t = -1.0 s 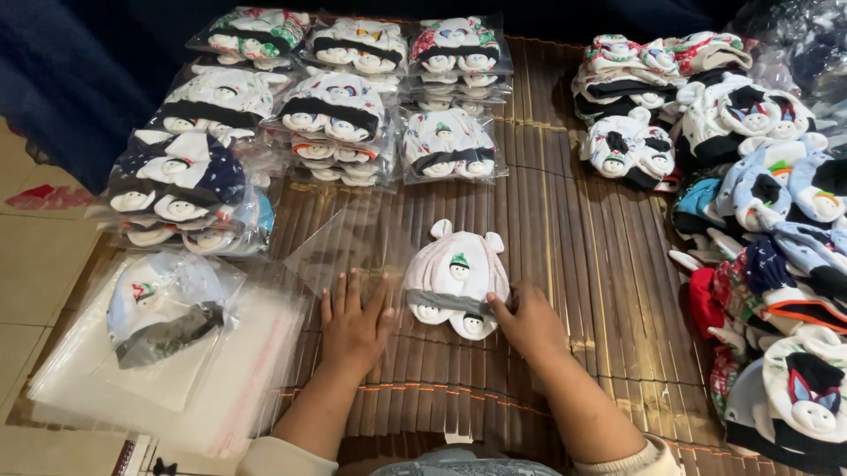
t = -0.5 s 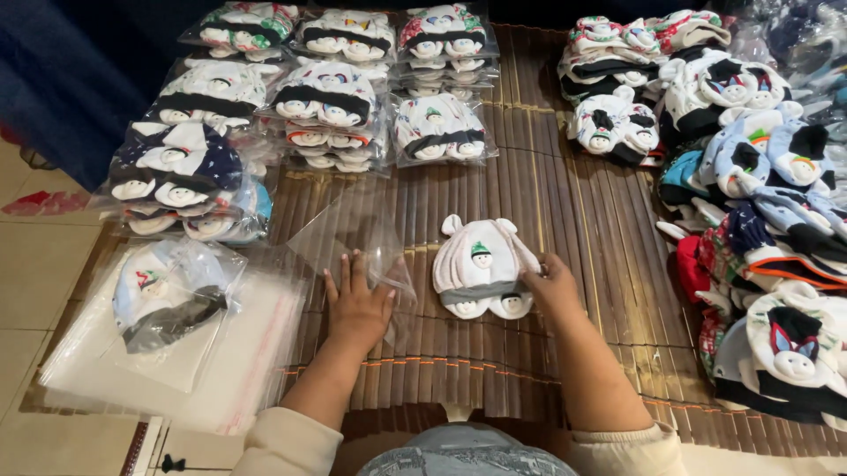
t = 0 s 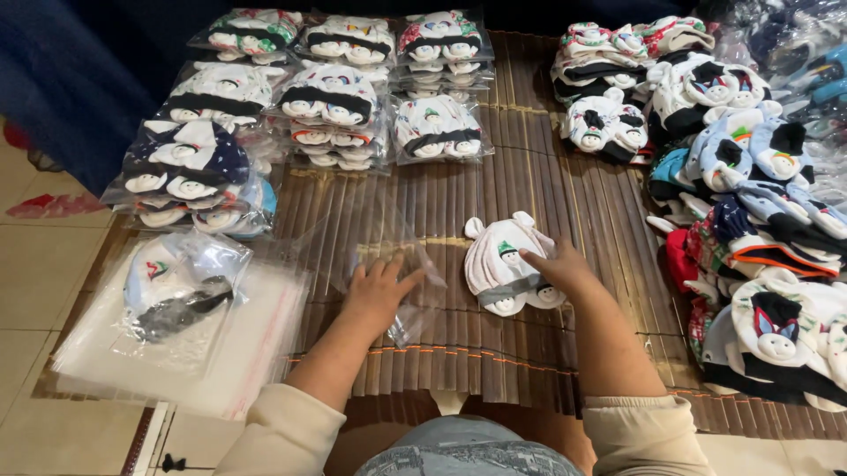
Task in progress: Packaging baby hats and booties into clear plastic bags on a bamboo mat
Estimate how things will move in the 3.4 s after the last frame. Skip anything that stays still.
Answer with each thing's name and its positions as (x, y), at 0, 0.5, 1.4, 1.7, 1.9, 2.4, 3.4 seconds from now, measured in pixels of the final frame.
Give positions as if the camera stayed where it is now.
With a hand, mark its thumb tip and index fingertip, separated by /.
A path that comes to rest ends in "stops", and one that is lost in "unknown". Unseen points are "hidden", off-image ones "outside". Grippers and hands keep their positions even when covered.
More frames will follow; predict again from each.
pale pink baby hat with ears and booties: (511, 264) (512, 264) (494, 249) (492, 245) (492, 244) (492, 242) (502, 236)
empty clear plastic bag: (371, 264) (386, 264) (391, 247) (391, 241) (390, 242) (391, 238) (413, 224)
left hand: (395, 290)/(421, 272) (410, 298)/(436, 285) (467, 305)/(471, 285) (468, 296)/(466, 259) (465, 291)/(453, 274) (463, 298)/(461, 271) (424, 291)/(433, 284)
right hand: (522, 254)/(551, 247) (522, 270)/(556, 254) (480, 294)/(469, 271) (471, 302)/(472, 264) (476, 294)/(468, 269) (480, 287)/(473, 280) (521, 278)/(499, 255)

